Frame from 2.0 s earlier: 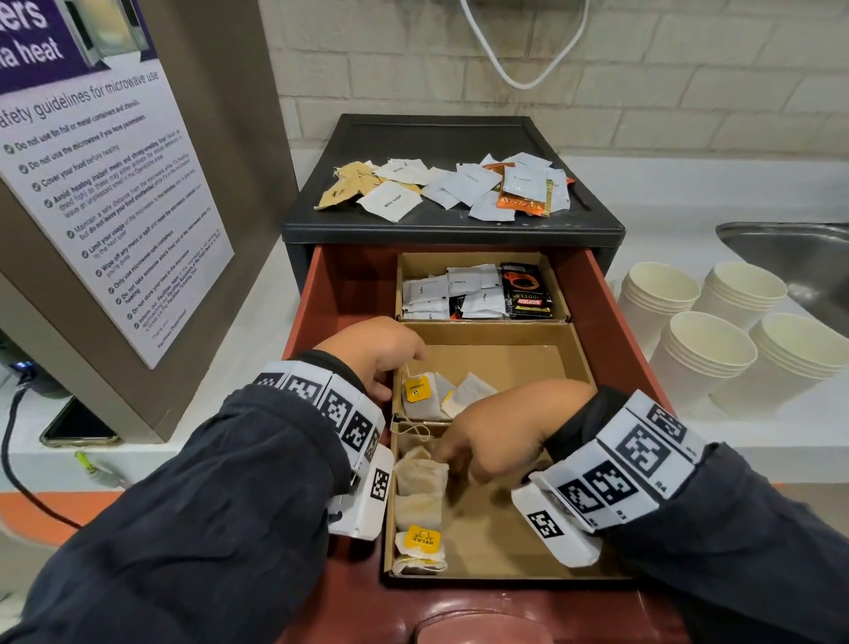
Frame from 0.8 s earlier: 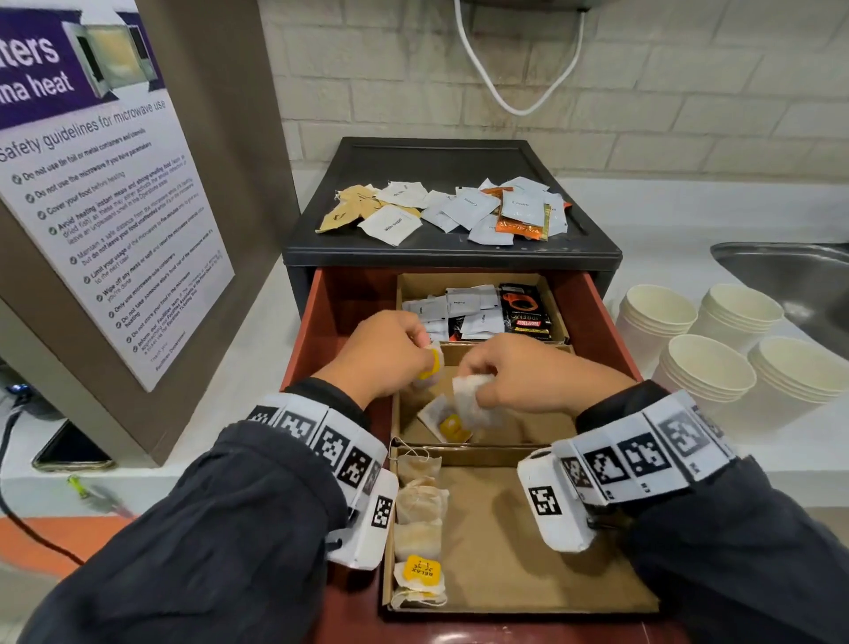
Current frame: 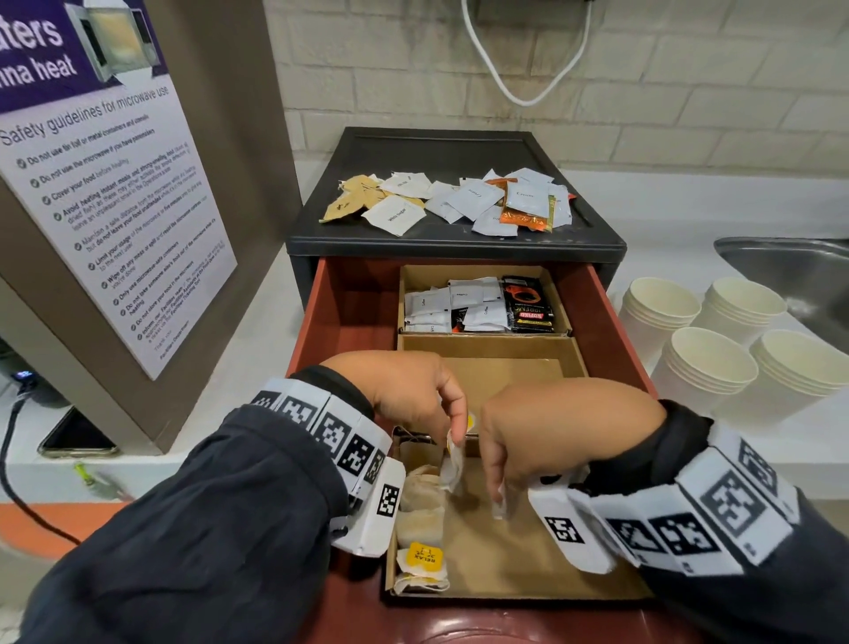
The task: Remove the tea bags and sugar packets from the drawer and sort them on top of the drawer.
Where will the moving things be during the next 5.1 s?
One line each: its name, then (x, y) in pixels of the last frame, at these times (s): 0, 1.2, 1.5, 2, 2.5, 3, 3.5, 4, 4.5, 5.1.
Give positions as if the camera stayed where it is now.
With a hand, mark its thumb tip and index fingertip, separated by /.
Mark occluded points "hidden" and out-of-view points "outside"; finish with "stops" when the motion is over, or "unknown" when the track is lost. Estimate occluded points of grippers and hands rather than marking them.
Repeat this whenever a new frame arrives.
tea bag with yellow tag: (500, 502) (456, 522) (454, 528) (453, 517) stops
tea bag with yellow tag: (470, 422) (470, 422) (455, 415) (442, 407) (450, 389) (487, 492) (465, 573) (463, 566) (467, 557) (469, 558)
left hand: (461, 452)/(472, 450) (439, 453)/(450, 455) (446, 436)/(467, 442) (431, 382)/(435, 366) (446, 389)/(466, 352) (403, 373)/(408, 362) (393, 373)/(398, 361) (391, 374)/(399, 358) stops
right hand: (498, 494)/(483, 495) (479, 495)/(439, 507) (480, 484)/(438, 494) (454, 415)/(459, 390) (449, 382)/(450, 371) (488, 441)/(481, 459) (466, 543)/(449, 545) (488, 524)/(459, 537) (495, 494)/(454, 522) (513, 497)/(496, 518)

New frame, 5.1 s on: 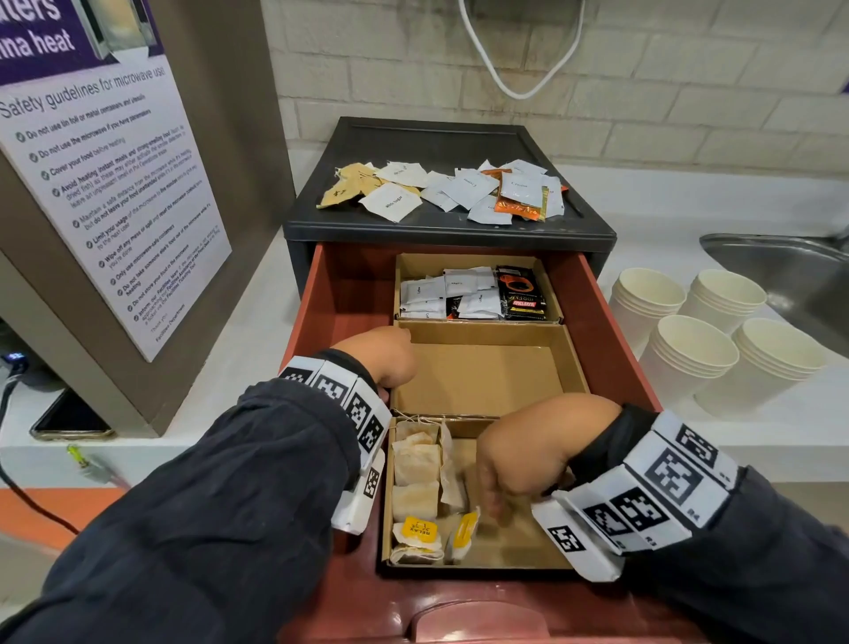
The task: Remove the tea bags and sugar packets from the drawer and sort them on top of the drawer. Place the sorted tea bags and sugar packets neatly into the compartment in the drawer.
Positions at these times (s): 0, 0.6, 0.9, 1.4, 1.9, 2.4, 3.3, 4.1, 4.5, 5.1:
bunch of white creamer sachets: (470, 281) (470, 281) (470, 281) (470, 281) (428, 288) (420, 309) (442, 282) hidden hidden hidden
left hand: (390, 363)/(400, 343) (391, 361)/(400, 339) (390, 360)/(400, 338) (390, 360)/(400, 343) (404, 337)/(413, 302) (403, 338)/(409, 335) (408, 296)/(403, 261) (364, 162)/(361, 143) (417, 206)/(366, 157) (395, 199)/(363, 157)
right hand: (506, 475)/(489, 497) (498, 484)/(450, 515) (490, 475)/(465, 489) (464, 391)/(447, 407) (439, 303)/(438, 283) (421, 332)/(414, 307) (443, 293)/(430, 286) (426, 141)/(424, 146) (437, 174)/(442, 158) (427, 164)/(425, 161)

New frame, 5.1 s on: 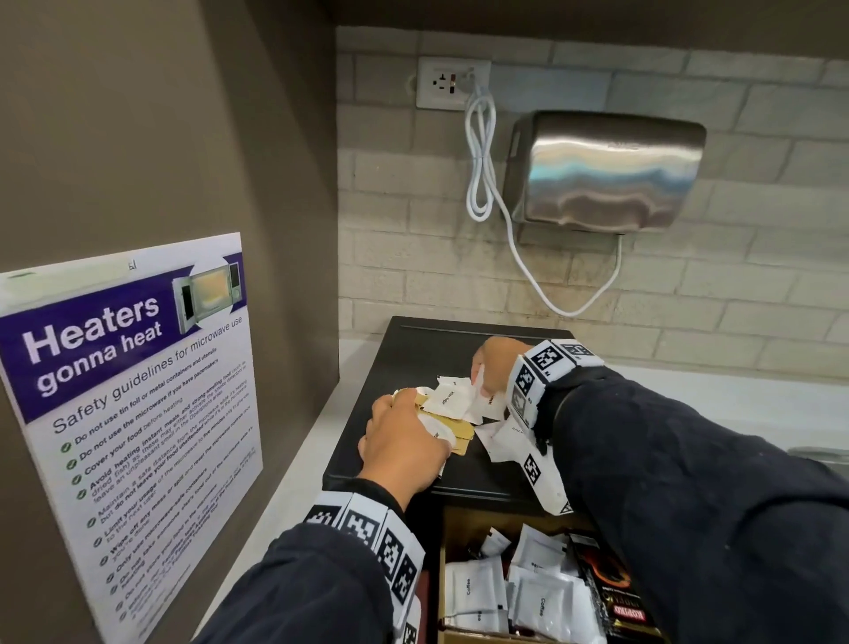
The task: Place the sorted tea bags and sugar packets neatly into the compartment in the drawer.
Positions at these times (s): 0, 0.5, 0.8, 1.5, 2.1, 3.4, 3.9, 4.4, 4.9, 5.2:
stack of white sugar packets: (458, 396) (484, 364) (499, 404) (499, 497) (577, 493) (585, 529) (584, 535) (590, 531) (625, 512) (605, 514)
white sugar packet: (436, 429) (411, 416) (394, 423) (484, 508) hidden hidden hidden hidden hidden hidden
brown sugar packet: hidden hidden hidden hidden (502, 487) outside stops
handful of brown and white sugar packets: (444, 416) (444, 416) (444, 416) (444, 416) (444, 416) (457, 406) (457, 418) (442, 389) outside outside
left hand: (448, 439)/(416, 385) (411, 425)/(407, 394) (401, 417)/(396, 403) (477, 525)/(509, 458) (487, 483)/(499, 479) (492, 450)/(461, 412) (448, 435)/(436, 424) (426, 401)/(434, 412) outside (524, 446)/(521, 447)
right hand: (481, 390)/(478, 382) (485, 357)/(480, 348) (507, 391)/(504, 383) (484, 472)/(496, 456) (601, 466)/(597, 481) (597, 531)/(581, 513) (595, 533)/(583, 518) (592, 527)/(585, 510) (624, 503)/(617, 486) (604, 506)/(598, 486)

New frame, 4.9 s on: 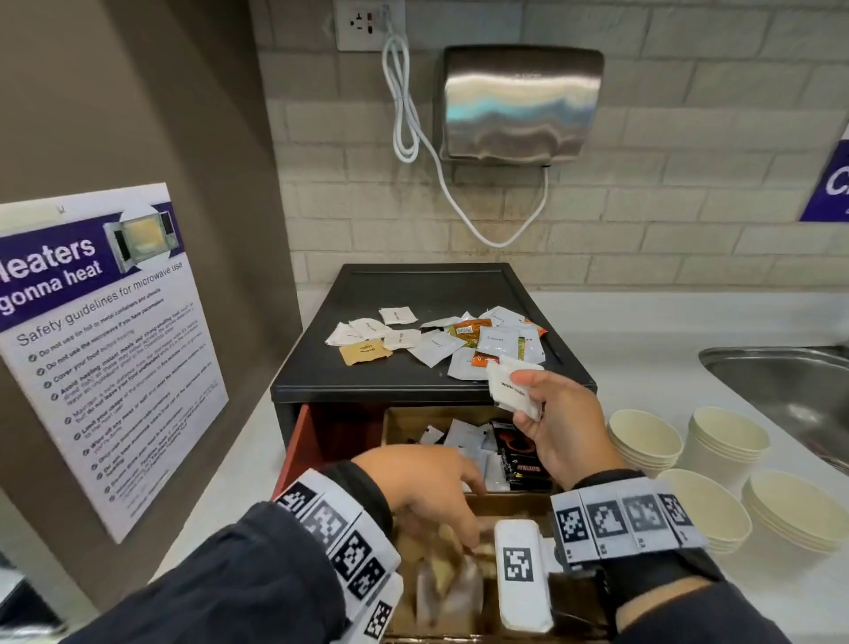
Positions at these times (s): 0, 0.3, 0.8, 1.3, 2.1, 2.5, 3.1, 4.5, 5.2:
stack of white sugar packets: (513, 386) (501, 391) (490, 389) (508, 384) stops
few white sugar packets: (361, 332) (380, 337) (405, 343) (463, 338) hidden hidden hidden hidden hidden
white sugar packet: (398, 315) (398, 315) (398, 315) (398, 315) (398, 315) (405, 306) (417, 293) hidden hidden
left hand: (478, 534)/(488, 493) (431, 344)/(432, 347) (410, 344)/(386, 336) (458, 340)/(462, 309) (419, 278)/(399, 273) (417, 331)/(390, 320) (411, 292)/(397, 293) (387, 350)/(374, 320) (365, 355)/(367, 335)
right hand: (512, 380)/(509, 368) (498, 385)/(497, 372) (477, 393)/(486, 355) (506, 370)/(511, 372) (500, 368)/(524, 337) (502, 367)/(513, 345) (498, 368)/(495, 347) stops

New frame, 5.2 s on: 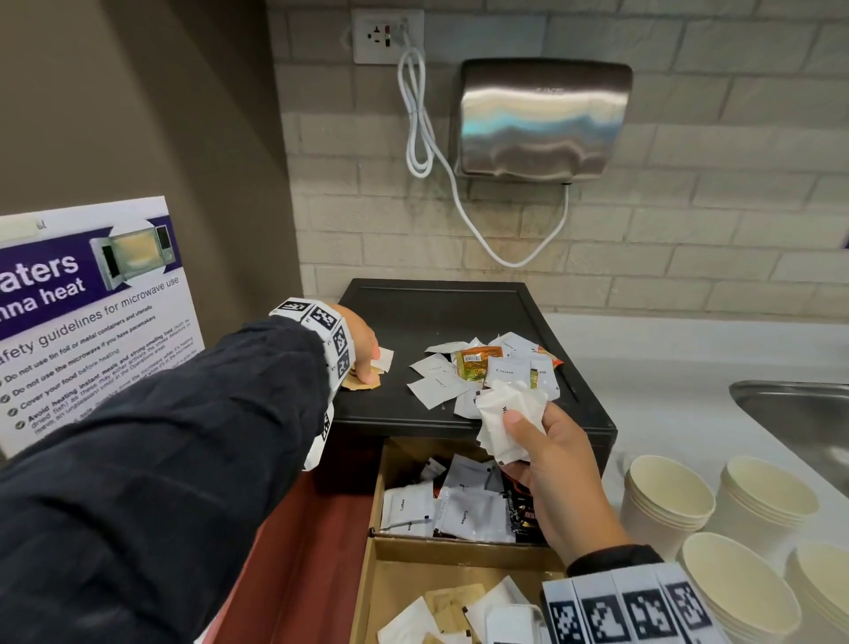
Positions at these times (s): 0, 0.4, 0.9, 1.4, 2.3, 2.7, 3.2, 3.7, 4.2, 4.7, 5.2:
stack of white sugar packets: (509, 420) (508, 419) (512, 416) (496, 419) (520, 406) (500, 415) (506, 417) (462, 427) (428, 504) (429, 461) (429, 462)
brown sugar packet: (361, 381) (352, 379) (396, 356) (444, 467) (402, 586) stops
white sugar packet: (382, 359) (381, 364) (420, 327) (475, 402) hidden hidden hidden hidden hidden hidden hidden
white sugar packet: hidden hidden (364, 376) (364, 376) (376, 371) (396, 384) (388, 366) (428, 424) hidden hidden hidden
left hand: (365, 381)/(369, 357) (365, 385)/(368, 368) (419, 348)/(423, 324) (467, 467)/(495, 372) (373, 373)/(350, 368) (389, 359)/(362, 375) (372, 351)/(360, 365) (436, 420)/(438, 404) (436, 457)/(468, 456) (427, 437)/(459, 438) (424, 425)/(465, 433)
right hand: (505, 407)/(507, 386) (503, 408)/(507, 387) (510, 403)/(510, 384) (498, 411)/(487, 383) (524, 395)/(523, 372) (506, 403)/(506, 380) (508, 406)/(510, 386) (476, 414)/(466, 395) (408, 452)/(408, 431) (419, 489)/(419, 430) (415, 506)/(414, 422)

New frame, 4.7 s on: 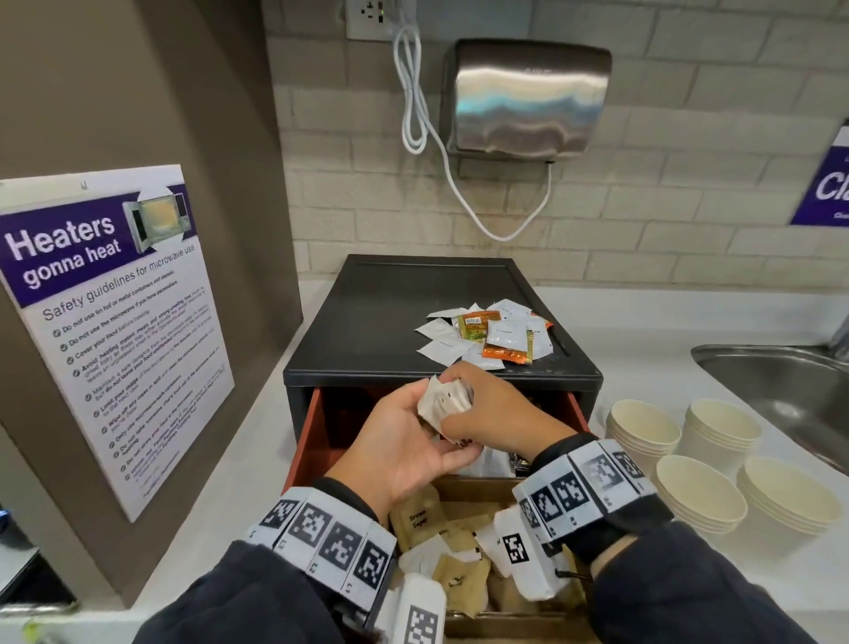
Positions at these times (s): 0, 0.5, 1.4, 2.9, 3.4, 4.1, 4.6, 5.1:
stack of white sugar packets: (444, 404) (443, 406) (448, 451) (448, 464) (443, 466) (378, 444) (382, 449) (387, 456)
handful of brown and white sugar packets: (454, 567) (454, 567) (454, 567) (454, 567) (454, 567) (454, 567) (438, 570) (419, 563)
left hand: (442, 382)/(471, 382) (438, 373)/(474, 379) (451, 380)/(510, 420) (456, 412)/(501, 447) (453, 407)/(502, 453) (391, 402)/(399, 403) (399, 409)/(395, 400) (406, 410)/(410, 407)
right hand: (436, 427)/(432, 380) (434, 443)/(426, 374) (447, 480)/(425, 386) (443, 482)/(431, 426) (434, 499)/(417, 431) (469, 567)/(461, 552) (457, 557)/(451, 525) (437, 572)/(431, 568)

